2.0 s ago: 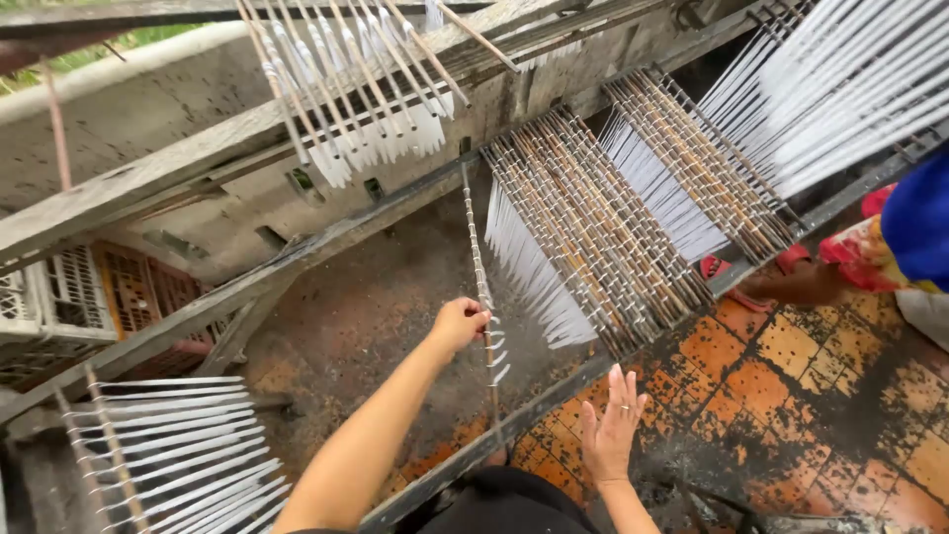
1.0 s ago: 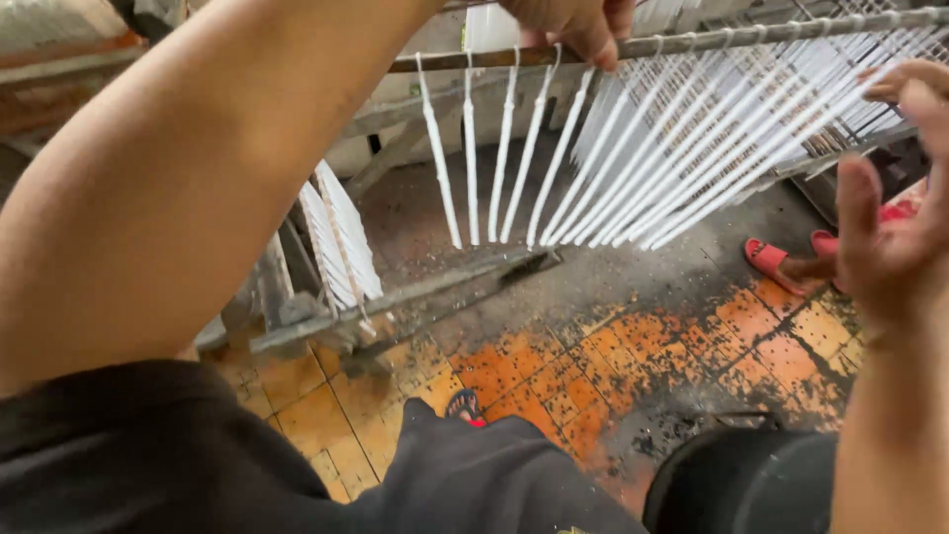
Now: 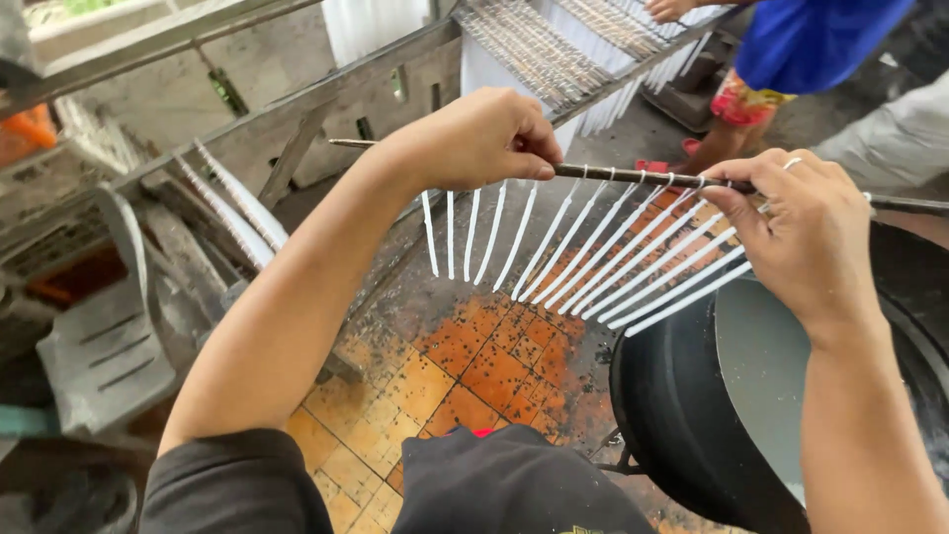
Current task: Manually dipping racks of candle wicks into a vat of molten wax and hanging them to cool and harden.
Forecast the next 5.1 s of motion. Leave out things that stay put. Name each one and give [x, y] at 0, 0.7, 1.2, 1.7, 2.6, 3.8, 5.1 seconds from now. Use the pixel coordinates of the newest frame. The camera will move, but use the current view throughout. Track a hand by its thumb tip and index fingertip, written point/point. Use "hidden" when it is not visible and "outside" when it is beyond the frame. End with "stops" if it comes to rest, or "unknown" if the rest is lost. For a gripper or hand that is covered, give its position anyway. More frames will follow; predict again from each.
wooden rod of white candles: [615, 175] [646, 186] [695, 254] [844, 340] outside outside outside
left hand: [551, 178]/[553, 174] [427, 171]/[427, 160] [673, 251]/[696, 217] [833, 346]/[837, 326] outside outside outside
right hand: [705, 188]/[717, 180] [758, 236]/[768, 228] [782, 319]/[797, 313] outside outside [913, 514]/[900, 511] outside

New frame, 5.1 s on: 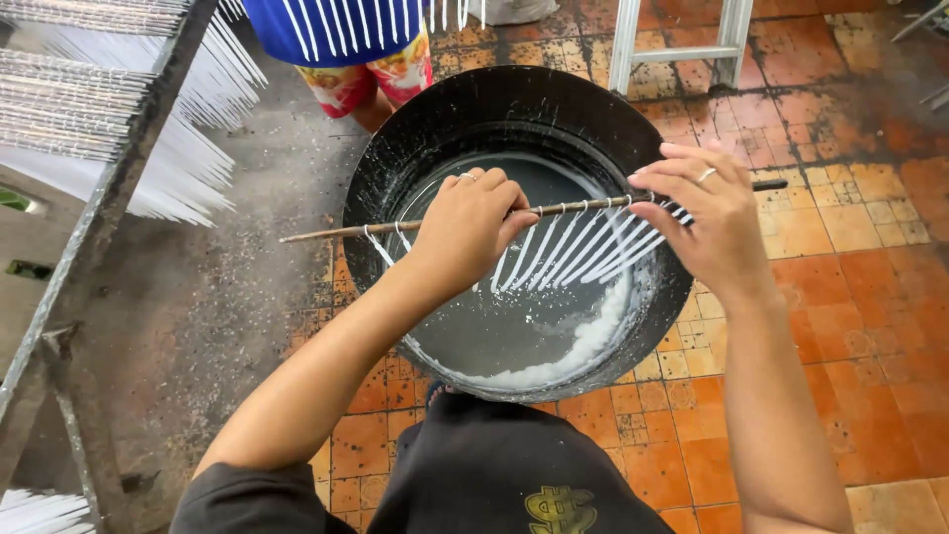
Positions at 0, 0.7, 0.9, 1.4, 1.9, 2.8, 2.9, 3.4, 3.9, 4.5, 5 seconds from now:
wooden rod of white candles: [534, 212] [512, 208] [510, 207] [504, 220] [504, 239] [512, 256] [512, 256] [511, 258] [517, 266] [518, 294] [509, 261]
left hand: [535, 217]/[516, 216] [512, 212]/[494, 214] [510, 212]/[490, 215] [510, 225]/[495, 225] [510, 247]/[498, 240] [511, 256]/[507, 238] [501, 259]/[493, 243] [499, 265]/[495, 254] [504, 273]/[496, 269] [507, 303]/[499, 299] [500, 269]/[493, 263]
right hand: [629, 208]/[636, 184] [702, 211]/[698, 193] [700, 210]/[697, 193] [647, 224]/[648, 211] [634, 244]/[638, 235] [627, 257]/[632, 247] [627, 255]/[631, 246] [628, 258]/[631, 247] [631, 323]/[628, 318] [546, 355]/[561, 359] [548, 356]/[564, 372]

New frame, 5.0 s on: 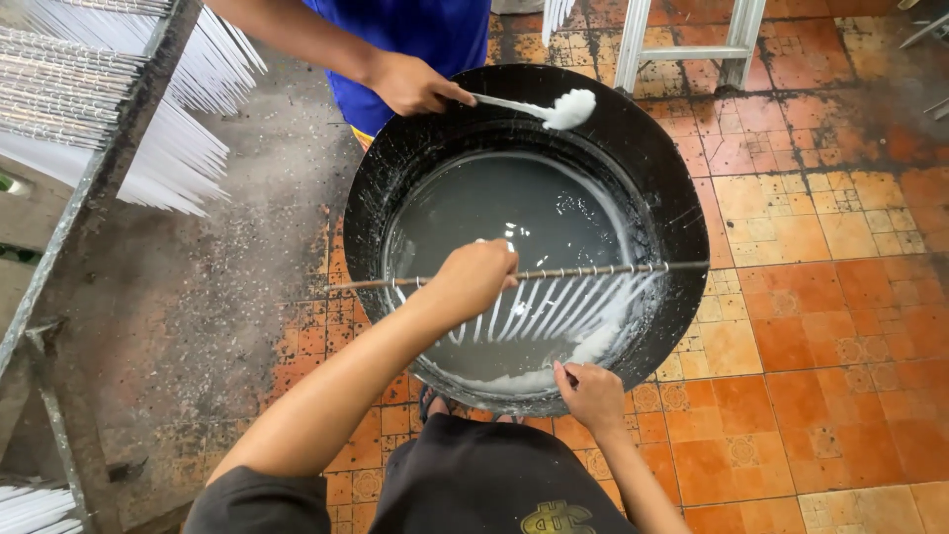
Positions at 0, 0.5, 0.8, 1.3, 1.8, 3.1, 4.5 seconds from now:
wooden rod of white candles: [519, 276] [513, 211] [506, 276] [506, 295] [506, 288] [560, 250] [580, 295]
left hand: [510, 284]/[502, 277] [499, 221]/[491, 219] [491, 278]/[488, 278] [480, 305]/[490, 298] [481, 298]/[491, 293] [548, 265]/[526, 254] [458, 332]/[452, 283]
right hand: [553, 370]/[568, 386] [560, 362]/[566, 379] [560, 353]/[568, 374] [559, 344]/[564, 360] [557, 349]/[563, 367] [666, 257]/[667, 242] [712, 289]/[719, 268]

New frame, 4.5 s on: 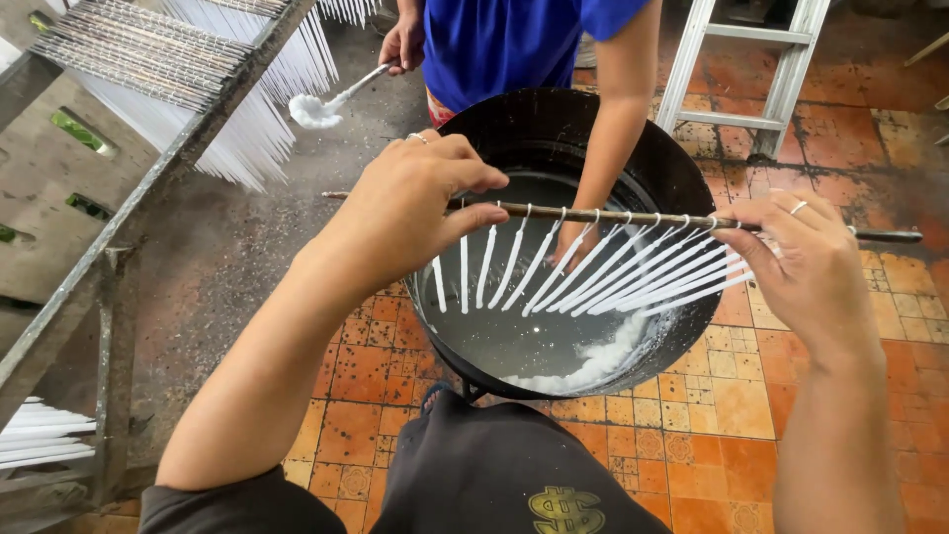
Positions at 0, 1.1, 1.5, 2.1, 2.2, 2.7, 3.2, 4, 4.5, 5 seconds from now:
wooden rod of white candles: [608, 217] [566, 200] [539, 235] [535, 246] [537, 239] [562, 208] [606, 187] [607, 178] [603, 176] [591, 193]
left hand: [510, 216]/[510, 182] [570, 205]/[559, 199] [533, 242]/[526, 237] [527, 251]/[522, 248] [531, 243]/[526, 240] [560, 214]/[550, 211] [599, 194]/[582, 187] [600, 181]/[586, 178] [597, 182]/[584, 178] [582, 198]/[569, 194]
right hand: [718, 236]/[725, 219] [666, 271]/[670, 253] [586, 339]/[590, 330] [598, 334]/[596, 333] [597, 334]/[596, 333] [592, 343]/[594, 338] [588, 351]/[588, 352] [485, 328]/[501, 290] [477, 315]/[503, 271] [529, 369]/[541, 374]

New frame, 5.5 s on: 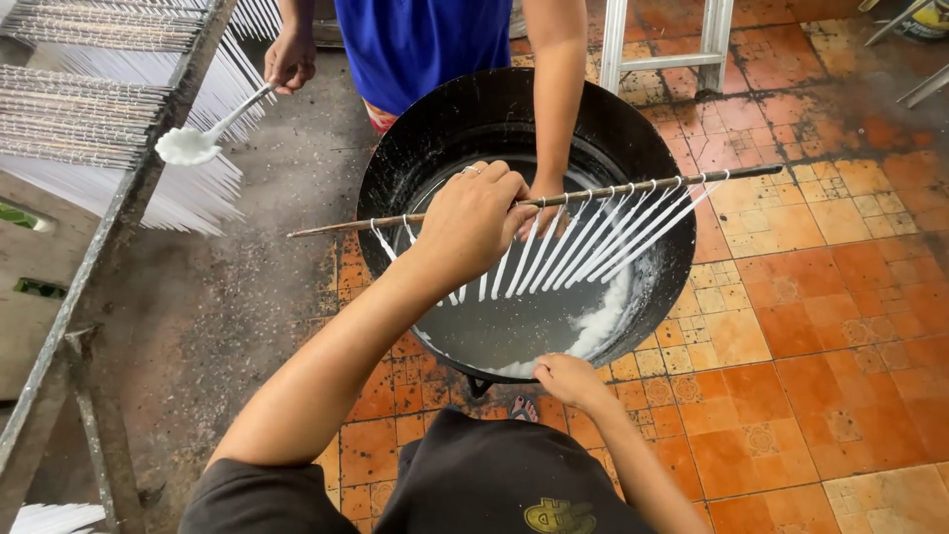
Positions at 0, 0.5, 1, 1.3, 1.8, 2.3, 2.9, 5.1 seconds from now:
wooden rod of white candles: [537, 202] [529, 205] [529, 206] [530, 216] [537, 226] [531, 229] [535, 233] [541, 213]
left hand: [530, 210]/[516, 205] [523, 210]/[514, 207] [525, 214]/[512, 208] [527, 222]/[516, 217] [531, 231]/[522, 226] [528, 234]/[518, 229] [529, 238]/[522, 233] [773, 319]/[776, 215]
right hand: [541, 368]/[543, 382] [546, 375]/[549, 387] [558, 310]/[565, 310] [609, 259]/[617, 265] [638, 245]/[644, 244] [641, 217]/[636, 199] [634, 228]/[634, 207] [645, 214]/[650, 210]

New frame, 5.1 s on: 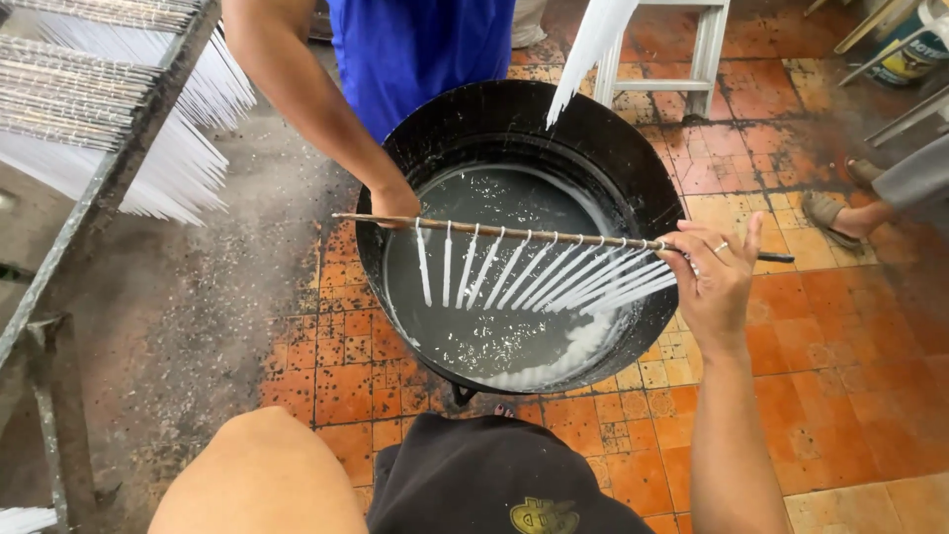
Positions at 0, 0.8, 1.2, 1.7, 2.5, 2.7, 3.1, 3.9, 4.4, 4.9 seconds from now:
wooden rod of white candles: [556, 237] [542, 262] [544, 261] [541, 253] [509, 236] [505, 272] [504, 295] [515, 266] [533, 241] [562, 200]
left hand: [927, 417]/[930, 314] [550, 269]/[546, 259] [536, 271]/[531, 265] [529, 257]/[526, 250] [483, 243]/[492, 242] [482, 278]/[493, 274] [481, 303]/[491, 299] [500, 272]/[502, 269] [517, 250]/[514, 243] [551, 211]/[541, 197]
right hand: [660, 246]/[664, 243] [639, 264]/[643, 259] [634, 265]/[640, 258] [595, 337]/[589, 344] [557, 331]/[558, 331] [557, 327]/[558, 329] [558, 325]/[558, 329] [564, 338]/[566, 327] [588, 256]/[590, 237] [640, 209]/[650, 196]

